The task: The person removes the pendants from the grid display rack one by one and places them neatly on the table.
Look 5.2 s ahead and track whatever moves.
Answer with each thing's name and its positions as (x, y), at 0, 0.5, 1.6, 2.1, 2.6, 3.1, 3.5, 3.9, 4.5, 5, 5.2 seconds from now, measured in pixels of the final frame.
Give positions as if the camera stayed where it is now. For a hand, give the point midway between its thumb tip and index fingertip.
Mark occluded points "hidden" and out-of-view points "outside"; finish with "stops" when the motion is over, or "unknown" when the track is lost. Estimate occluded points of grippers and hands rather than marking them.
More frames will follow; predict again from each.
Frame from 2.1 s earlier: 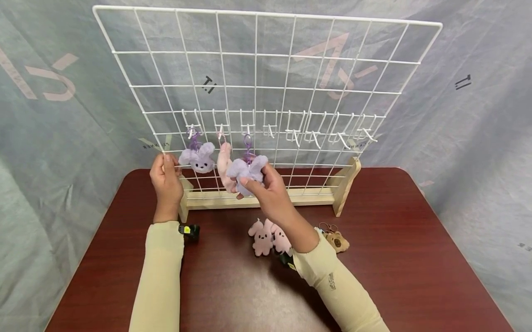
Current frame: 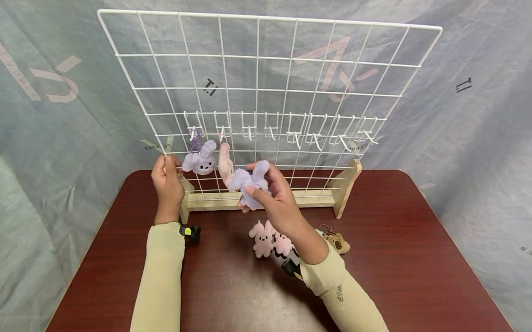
purple plush bunny keychain: (253, 187) (252, 193) (249, 206) (250, 210) (248, 214) (246, 224) (245, 235) (241, 242) stops
right hand: (247, 178) (249, 188) (245, 198) (246, 202) (240, 203) (241, 218) (237, 223) (238, 230) (240, 233) stops

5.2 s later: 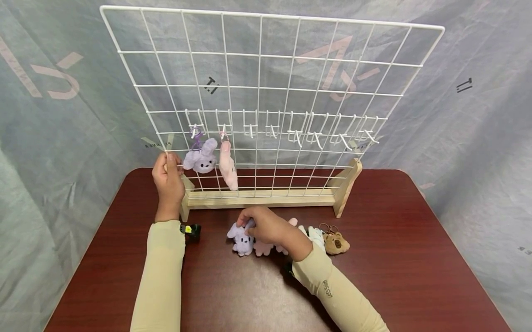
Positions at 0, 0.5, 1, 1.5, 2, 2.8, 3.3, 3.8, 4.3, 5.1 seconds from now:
pink plush bunny keychain: (228, 165) (228, 165) (228, 165) (228, 165) (228, 165) (228, 175) (231, 178) (231, 180) (231, 183) (230, 190)
right hand: (243, 231) (243, 228) (236, 207) (235, 185) (236, 170) (233, 176) (231, 181) stops

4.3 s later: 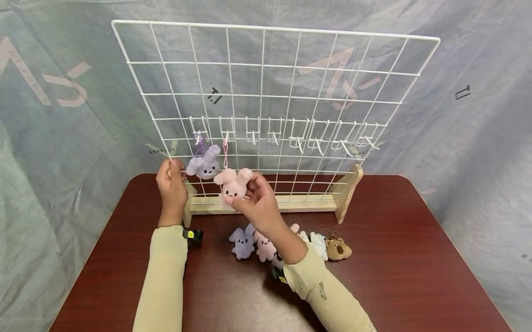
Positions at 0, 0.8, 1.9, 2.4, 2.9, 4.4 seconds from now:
pink plush bunny keychain: (234, 187) (233, 194) (229, 206) (227, 213) (225, 220) (223, 232)
right hand: (233, 191) (233, 189) (229, 194) (224, 201) (222, 209) (219, 222)

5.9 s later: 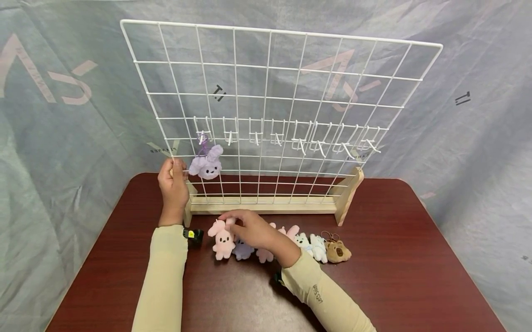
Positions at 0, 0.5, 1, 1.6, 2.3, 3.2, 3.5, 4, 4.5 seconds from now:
right hand: (223, 222) (222, 225) (223, 228) (227, 230) (227, 229) (222, 231) (220, 214) (219, 202) (218, 188)

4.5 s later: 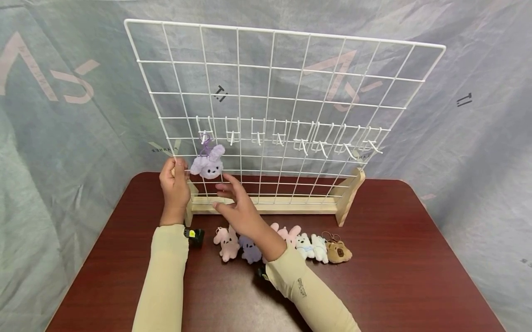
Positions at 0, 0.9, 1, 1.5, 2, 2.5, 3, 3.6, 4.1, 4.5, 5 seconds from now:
purple plush bunny keychain: (209, 165) (208, 171) (210, 174) (203, 177) (204, 179) (209, 183) (212, 183) (218, 187) (219, 193) (217, 198) (214, 200)
right hand: (219, 187) (214, 177) (212, 178) (213, 182) (214, 181) (215, 178) (216, 185) (223, 187) (222, 191) (218, 192) (214, 195)

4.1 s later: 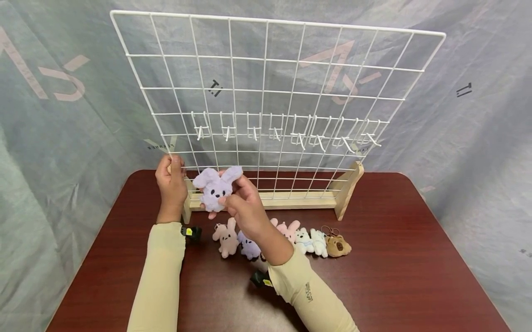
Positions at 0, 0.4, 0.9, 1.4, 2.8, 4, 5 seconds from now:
purple plush bunny keychain: (216, 190) (214, 196) (210, 197) (207, 201) (207, 211) (208, 236) (208, 242)
right hand: (218, 188) (214, 190) (211, 192) (206, 199) (207, 208) (208, 228) (208, 237)

